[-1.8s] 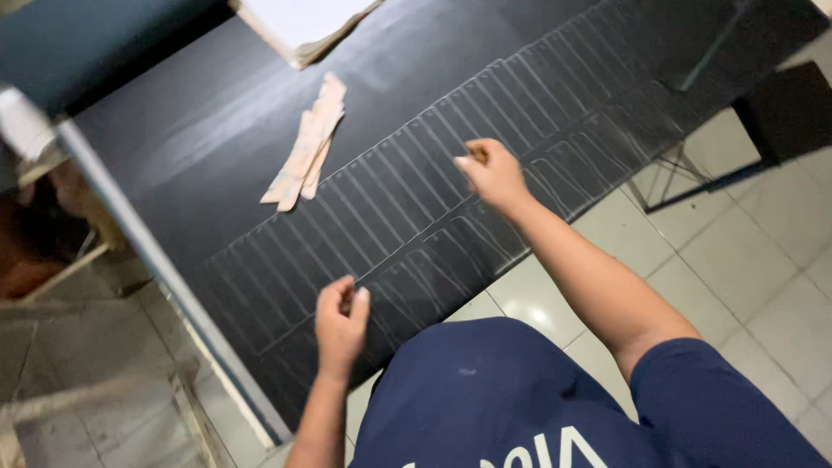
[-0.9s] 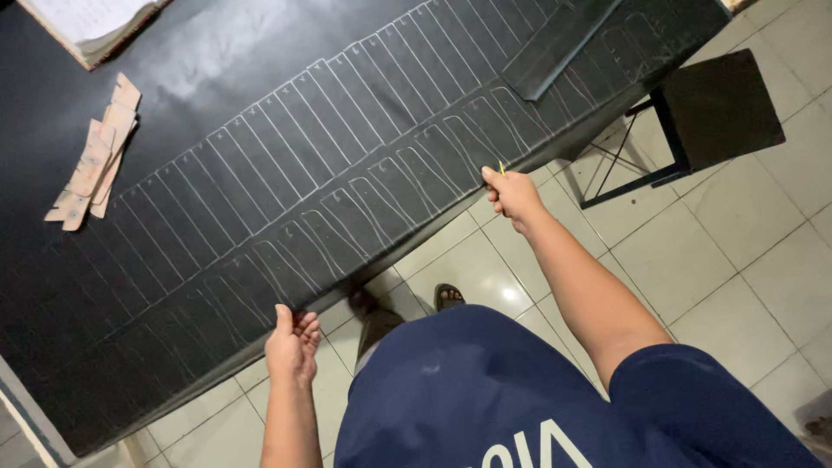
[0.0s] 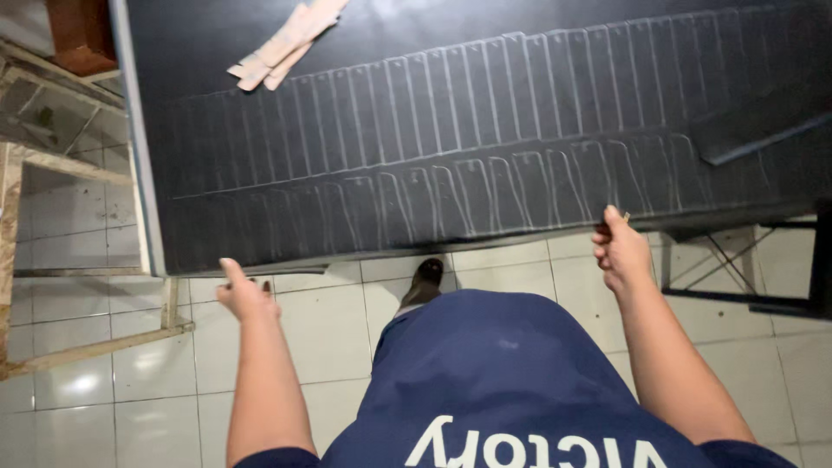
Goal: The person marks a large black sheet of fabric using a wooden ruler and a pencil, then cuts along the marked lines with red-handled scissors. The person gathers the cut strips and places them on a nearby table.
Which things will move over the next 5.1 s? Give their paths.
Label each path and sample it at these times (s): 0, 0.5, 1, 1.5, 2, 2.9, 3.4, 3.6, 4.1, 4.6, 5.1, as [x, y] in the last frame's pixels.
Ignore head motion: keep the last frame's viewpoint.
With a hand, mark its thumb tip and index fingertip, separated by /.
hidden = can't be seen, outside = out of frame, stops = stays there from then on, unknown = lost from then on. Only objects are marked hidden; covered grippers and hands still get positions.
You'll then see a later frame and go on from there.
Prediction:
large black marked fabric sheet: [442, 110] [435, 97] [430, 109] [421, 127] [415, 145] [419, 140] [455, 111] stops
thin yellow pencil: [627, 216] [630, 218] [634, 220] [638, 222] [624, 257] [716, 214] [591, 130] [556, 141] [673, 102] [654, 88] [648, 98]
folded black fabric strip: [767, 126] [767, 126] [767, 126] [767, 126] [767, 126] [767, 126] [648, 117] [621, 120] [540, 141] [547, 133] [555, 135]
left hand: [218, 252]/[227, 269] [166, 248]/[173, 258] [180, 268]/[190, 268] [77, 277]/[85, 261] [133, 295]/[138, 299] [144, 311]/[156, 321] [224, 191]/[196, 177] [316, 184]/[297, 159] [446, 171]/[429, 139] [452, 164]/[436, 133] [464, 132]/[466, 123]
right hand: [608, 201]/[597, 222] [613, 200]/[598, 224] [612, 203]/[598, 225] [611, 207]/[614, 225] [597, 245]/[599, 261] [686, 180]/[688, 188] [561, 136]/[568, 137] [523, 152]/[523, 151] [651, 122]/[652, 125] [653, 96]/[656, 95] [638, 108]/[642, 106]

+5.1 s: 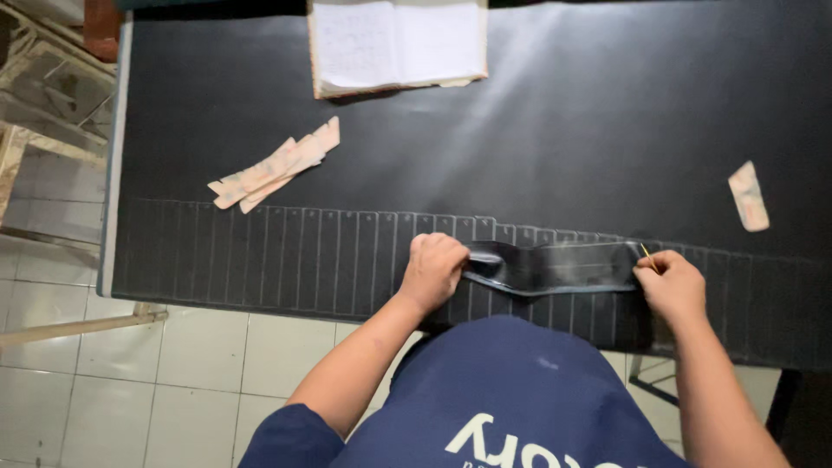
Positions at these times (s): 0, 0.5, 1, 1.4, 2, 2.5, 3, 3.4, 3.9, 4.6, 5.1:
large black marked fabric sheet: [468, 175] [468, 175] [468, 175] [468, 175] [468, 175] [468, 175] [468, 175] [468, 175] [468, 175] [520, 210] [532, 215]
thin yellow pencil: [647, 257] [608, 151] [459, 77] [400, 41] [400, 41] [400, 41] hidden hidden hidden hidden hidden
folded black fabric strip: [553, 266] [520, 96] [520, 96] [520, 96] [520, 96] [520, 96] [520, 96] [520, 96] [520, 96] hidden hidden
stack of long tan templates: [277, 169] [268, 164] [277, 170] [298, 152] [452, 45] [466, 67] [466, 67] [466, 67] [466, 67] hidden hidden
small tan notched template: [747, 198] [747, 198] [747, 198] [747, 198] [747, 198] [747, 198] [776, 173] [692, 104] [692, 104] hidden hidden
left hand: [462, 259]/[465, 253] [334, 175]/[300, 129] [314, 179]/[292, 154] [333, 159]/[314, 142] [475, 71]/[454, 35] [605, 262]/[626, 239] [745, 228]/[765, 193] [717, 175]/[726, 145] [786, 290]/[782, 284] outside outside
right hand: [637, 261]/[642, 258] [596, 161]/[599, 158] [448, 94]/[450, 89] [464, 126]/[470, 109] [627, 270]/[632, 265] [699, 362]/[700, 355] outside outside outside outside outside

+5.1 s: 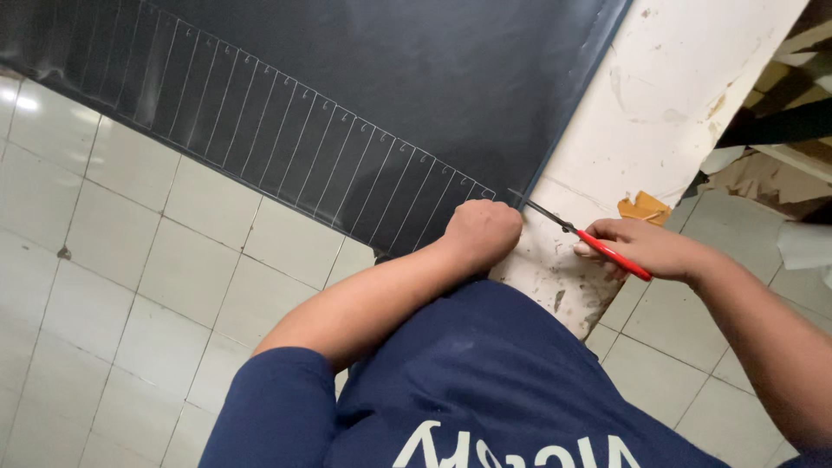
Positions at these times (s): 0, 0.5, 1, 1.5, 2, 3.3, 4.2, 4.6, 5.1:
large black marked fabric sheet: [364, 91] [373, 99] [384, 94] [388, 85] [400, 87] [363, 58] [379, 34] [363, 26] [334, 15]
red-handled scissors: [581, 235] [565, 223] [536, 207] [505, 189] [479, 178] [382, 124] [360, 111] [345, 101] [268, 58]
left hand: [510, 226]/[502, 231] [517, 231]/[504, 233] [513, 239]/[497, 241] [499, 249]/[484, 252] [490, 264]/[474, 263] [351, 260]/[365, 276] [365, 162]/[358, 168] [337, 170]/[326, 186] [319, 196]/[305, 210]
right hand: [572, 248]/[582, 256] [555, 235]/[573, 244] [535, 218]/[547, 231] [499, 201]/[518, 211] [472, 186]/[492, 195] [369, 133]/[392, 143] [350, 121]/[379, 134] [334, 106]/[361, 122] [254, 63]/[288, 82]

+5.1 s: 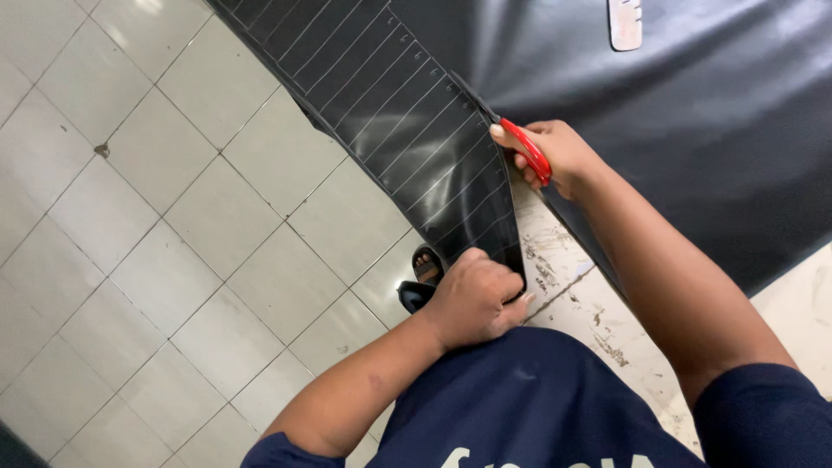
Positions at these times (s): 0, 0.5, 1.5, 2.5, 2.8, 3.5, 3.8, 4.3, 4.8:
large black marked fabric sheet: [559, 91] [542, 64] outside outside outside outside outside outside outside
red-handled scissors: [503, 125] [471, 88] [420, 28] [424, 17] [428, 27] outside outside outside outside
left hand: [531, 303]/[503, 305] [467, 315]/[437, 325] [242, 316]/[218, 341] [124, 106]/[71, 66] [392, 58]/[365, 19] [337, 36]/[319, 45] [304, 28]/[283, 39] [234, 25]/[209, 37] [155, 25]/[127, 41]
right hand: [497, 129]/[503, 149] [461, 92]/[476, 115] [405, 32]/[425, 58] [415, 20]/[427, 45] [419, 33]/[433, 56] outside/[405, 29] outside outside outside

